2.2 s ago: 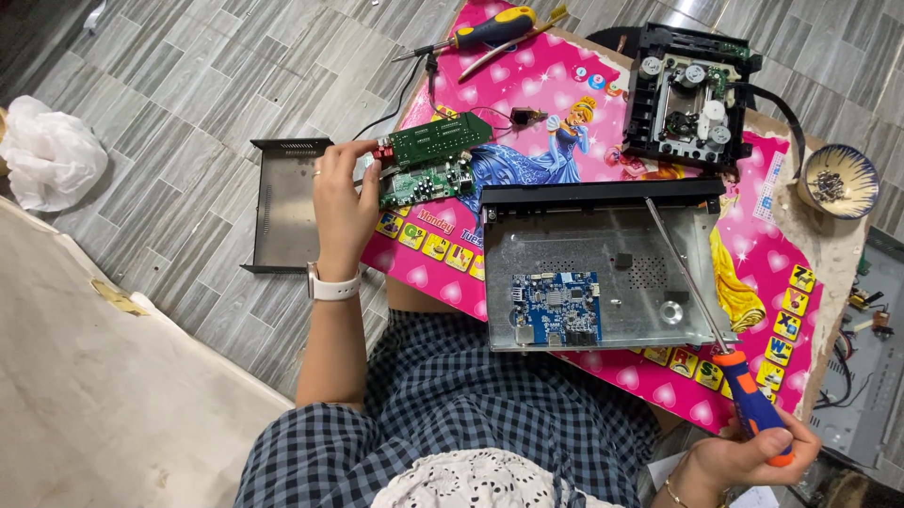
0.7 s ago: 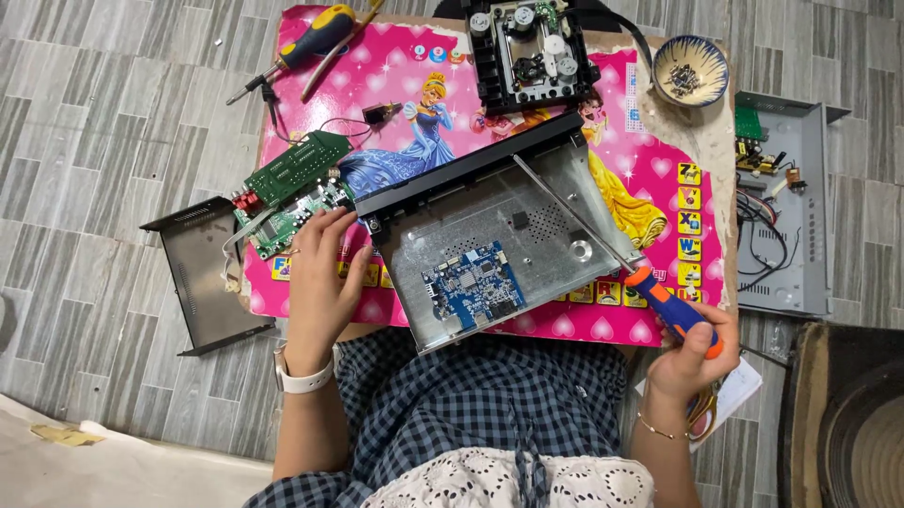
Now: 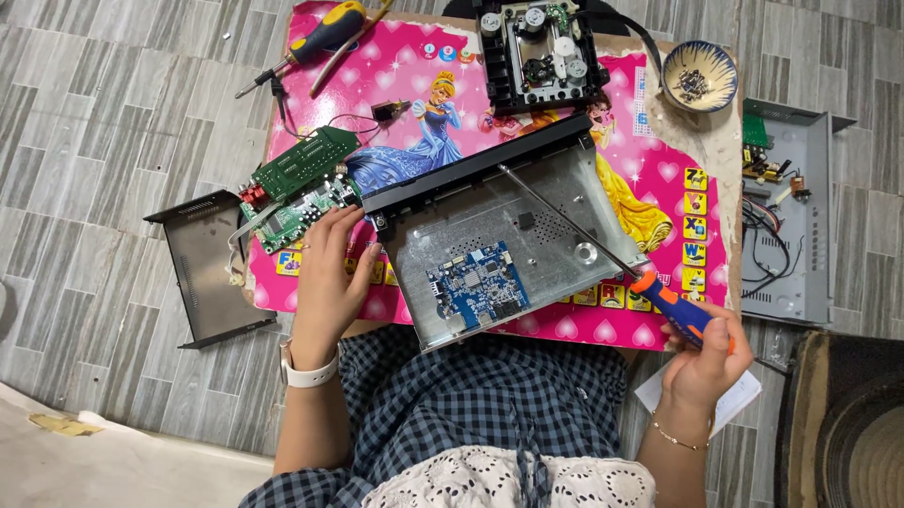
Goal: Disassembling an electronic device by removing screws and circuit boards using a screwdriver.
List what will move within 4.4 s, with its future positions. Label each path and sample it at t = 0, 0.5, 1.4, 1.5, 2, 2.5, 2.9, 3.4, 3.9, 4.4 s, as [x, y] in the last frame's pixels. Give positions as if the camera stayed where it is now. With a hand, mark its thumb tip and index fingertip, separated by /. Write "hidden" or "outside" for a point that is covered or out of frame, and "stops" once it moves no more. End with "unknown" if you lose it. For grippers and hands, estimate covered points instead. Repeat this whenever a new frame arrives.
blue and orange screwdriver: [638, 278] [637, 282] [623, 291] [623, 291] [673, 312] [702, 351] [688, 341] [643, 329] [647, 314] [684, 360]
left hand: [377, 249]/[363, 213] [375, 244]/[360, 206] [378, 250]/[374, 219] [378, 249]/[373, 222] [378, 258]/[366, 223] [428, 280]/[433, 255] [435, 287]/[436, 262] [436, 288]/[435, 251] [441, 290]/[441, 257] [440, 290]/[442, 259]
right hand: [722, 322]/[700, 309] [726, 324]/[705, 312] [713, 326]/[696, 313] [713, 326]/[694, 312] [792, 359]/[761, 334] [855, 416]/[803, 370] [835, 409]/[792, 363] [744, 391]/[755, 333] [698, 393]/[722, 345] [744, 440]/[775, 408]

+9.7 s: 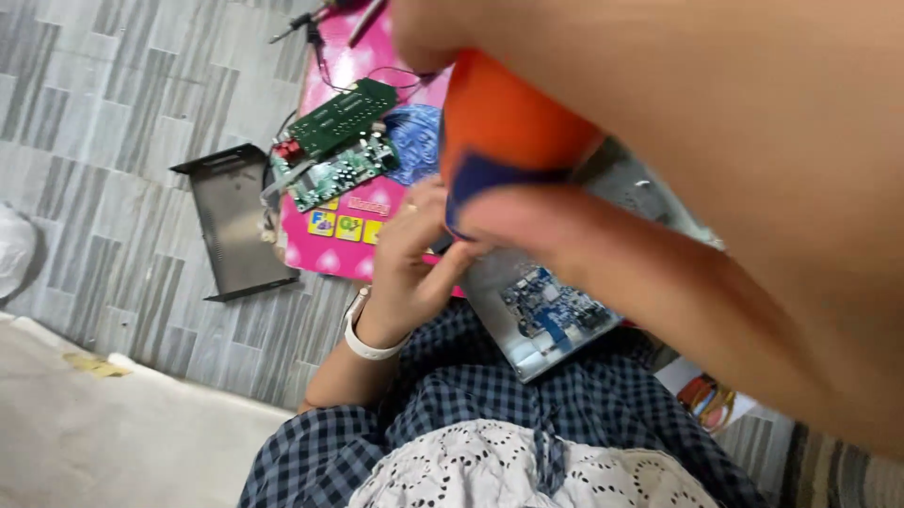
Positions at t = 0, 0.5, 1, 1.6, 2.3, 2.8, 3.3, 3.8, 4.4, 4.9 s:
blue and orange screwdriver: hidden hidden hidden [407, 156] [406, 202] [437, 131] [631, 72] [729, 204] [713, 245] [722, 270]
open metal chassis with black front panel and blue circuit board: [568, 254] [555, 251] [552, 226] [544, 234] [586, 219] [572, 232] [568, 229] [574, 223] stops
left hand: [481, 250]/[483, 236] [471, 216]/[474, 199] [463, 194]/[482, 171] [430, 217]/[441, 197] [436, 240]/[433, 229] [459, 214]/[446, 189] [427, 233]/[433, 211] [472, 266]/[475, 258] [496, 272]/[498, 253] [513, 264]/[523, 248]

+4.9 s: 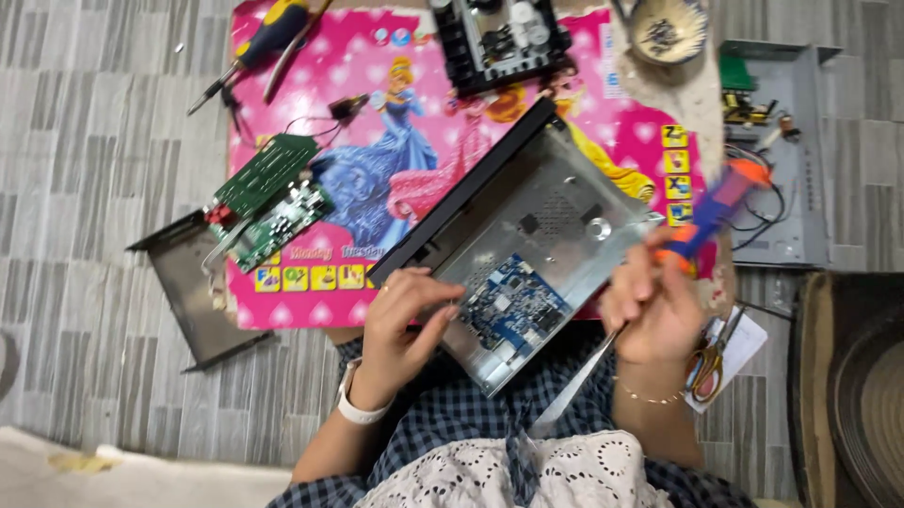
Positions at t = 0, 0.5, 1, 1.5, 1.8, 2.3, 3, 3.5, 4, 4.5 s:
blue and orange screwdriver: [661, 275] [549, 272] [544, 275] [760, 102] [740, 44] [772, 30] [750, 248] [748, 238] [740, 233] [729, 225]
open metal chassis with black front panel and blue circuit board: [520, 247] [520, 247] [520, 247] [520, 247] [520, 247] [520, 247] [520, 247] [516, 249] [493, 241] [467, 230]
left hand: [458, 306]/[464, 290] [500, 303]/[503, 285] [510, 309]/[513, 286] [475, 306]/[482, 286] [476, 313]/[483, 293] [472, 315]/[481, 297] [469, 310]/[477, 293] [416, 303]/[399, 280] [374, 257]/[352, 220] [341, 240]/[309, 201]
right hand: [672, 252]/[655, 235] [518, 279]/[513, 256] [508, 297]/[520, 267] [736, 70]/[756, 85] [719, 18]/[720, 20] outside/[764, 15] [802, 230]/[756, 234] [801, 228]/[755, 227] [790, 227]/[744, 228] [759, 223]/[728, 207]

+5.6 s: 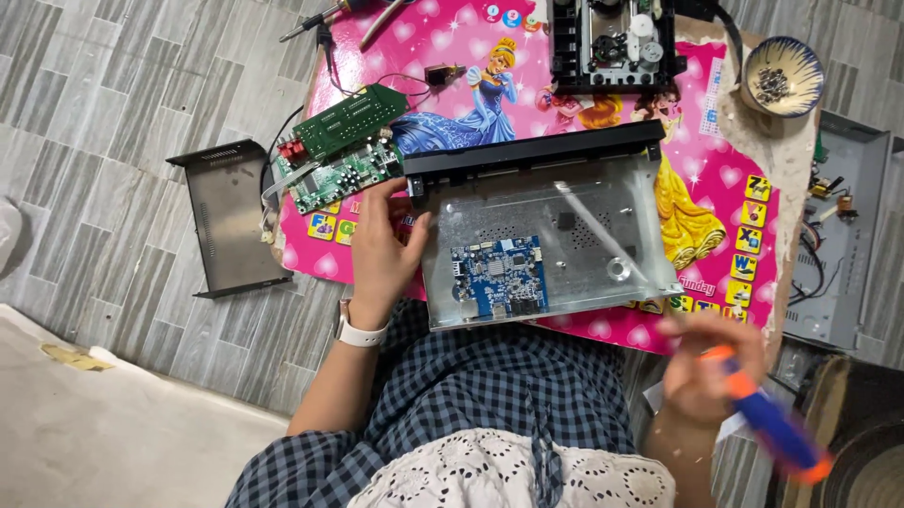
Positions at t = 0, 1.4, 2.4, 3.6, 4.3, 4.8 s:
blue and orange screwdriver: [706, 347] [514, 357] [515, 369] [542, 349] [611, 337] [638, 324]
left hand: [425, 218]/[402, 181] [418, 226]/[412, 184] [424, 226]/[421, 174] [475, 330]/[479, 292] [501, 319]/[507, 306] [523, 310]/[531, 292]
right hand: [703, 360]/[703, 325] [497, 364]/[503, 348] [498, 377]/[503, 359] [517, 389]/[540, 331] [588, 368]/[632, 326] [670, 383]/[690, 346]

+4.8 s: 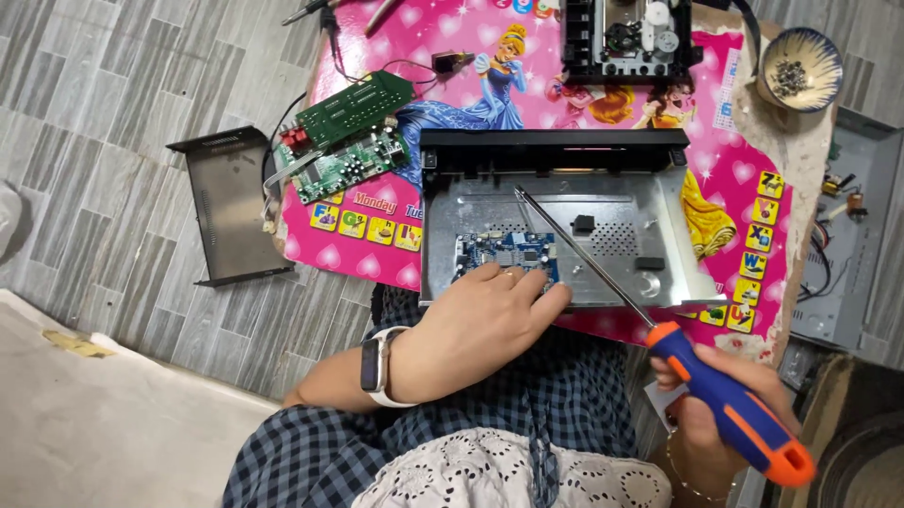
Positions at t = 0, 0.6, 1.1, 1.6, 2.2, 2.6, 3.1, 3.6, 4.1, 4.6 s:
blue and orange screwdriver: [655, 327] [616, 315] [579, 333] [586, 336] [593, 341] [589, 339] [591, 340] [592, 341] [580, 343] [567, 344]
left hand: [539, 313]/[548, 294] [530, 327]/[538, 313] [526, 324]/[535, 306] [540, 329]/[536, 302] [543, 329]/[538, 303] [545, 328]/[536, 309] [545, 327]/[533, 315] [545, 328]/[535, 317] [545, 328]/[534, 319] [555, 325]/[538, 310]
right hand: [688, 390]/[709, 351] [622, 392]/[655, 340] [626, 474]/[597, 372] [612, 424]/[613, 380] [621, 434]/[616, 386] [615, 431]/[612, 383] [617, 430]/[614, 385] [620, 431]/[616, 383] [600, 435]/[601, 388] [577, 431]/[578, 391]

